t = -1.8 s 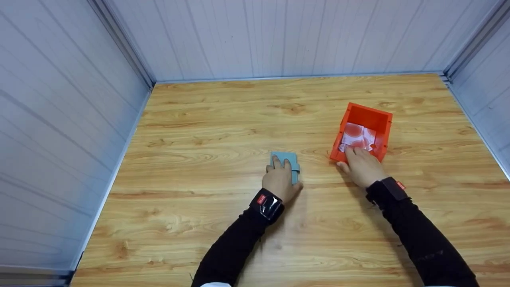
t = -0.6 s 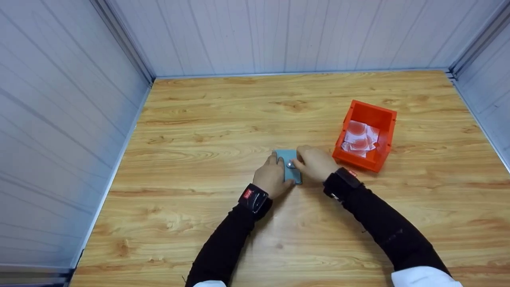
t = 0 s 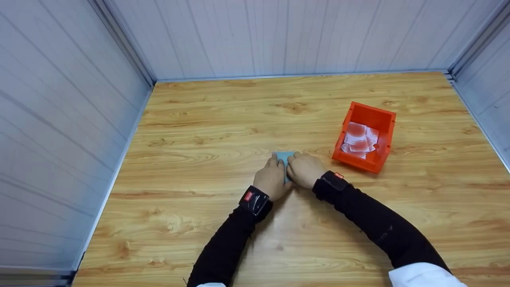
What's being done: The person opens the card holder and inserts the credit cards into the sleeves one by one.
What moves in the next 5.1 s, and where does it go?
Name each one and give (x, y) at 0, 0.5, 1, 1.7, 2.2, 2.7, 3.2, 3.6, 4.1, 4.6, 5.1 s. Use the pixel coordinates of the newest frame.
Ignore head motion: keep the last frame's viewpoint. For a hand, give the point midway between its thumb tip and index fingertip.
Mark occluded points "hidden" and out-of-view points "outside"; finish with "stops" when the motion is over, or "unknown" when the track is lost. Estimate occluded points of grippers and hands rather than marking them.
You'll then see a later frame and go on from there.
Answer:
left hand: (284, 170) (284, 170) (284, 170) (290, 172) (301, 174) (281, 164) (261, 167) (264, 168) stops
right hand: (288, 165) (290, 164) (307, 159) (313, 165) (315, 166) (315, 169) (315, 169) (315, 169) (315, 161) (335, 123) (354, 111)

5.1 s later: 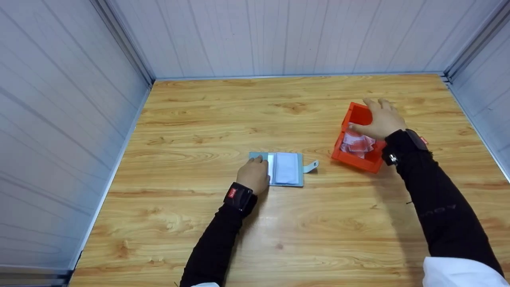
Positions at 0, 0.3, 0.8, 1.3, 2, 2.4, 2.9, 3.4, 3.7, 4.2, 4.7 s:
red and white card: hidden hidden hidden hidden hidden (357, 126) (352, 106) (315, 127) (295, 139) (288, 151) (290, 153)
left hand: (264, 168) (264, 169) (264, 169) (263, 169) (263, 169) (264, 169) (264, 169) (264, 172) (264, 172) (268, 167) (276, 157)
right hand: (353, 111) (350, 122) (346, 131) (347, 139) (352, 128) (357, 124) (356, 110) (313, 129) (297, 142) (288, 155) (288, 157)

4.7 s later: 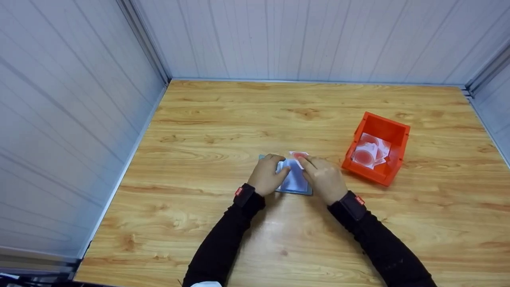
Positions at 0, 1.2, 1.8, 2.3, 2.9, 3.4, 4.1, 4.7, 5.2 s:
red and white card: (300, 159) (291, 159) (277, 167) (277, 170) (279, 171) (284, 173) (294, 174) stops
left hand: (285, 162) (280, 156) (267, 162) (266, 166) (267, 166) (273, 168) (282, 170) (281, 168) (286, 176)
right hand: (298, 163) (296, 167) (303, 180) stops

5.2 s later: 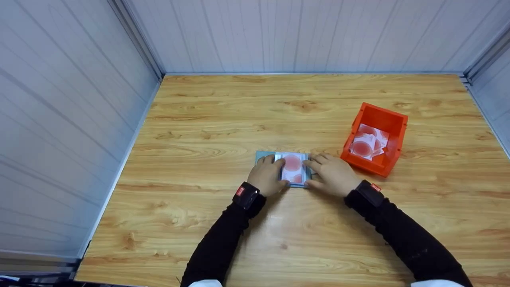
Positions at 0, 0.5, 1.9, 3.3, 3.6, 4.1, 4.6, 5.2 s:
red and white card: hidden hidden hidden hidden hidden (368, 133) (371, 134) (379, 116)
right hand: (301, 171) (318, 145) (362, 117) (359, 146) (361, 148) (369, 133) (375, 134) (382, 116)

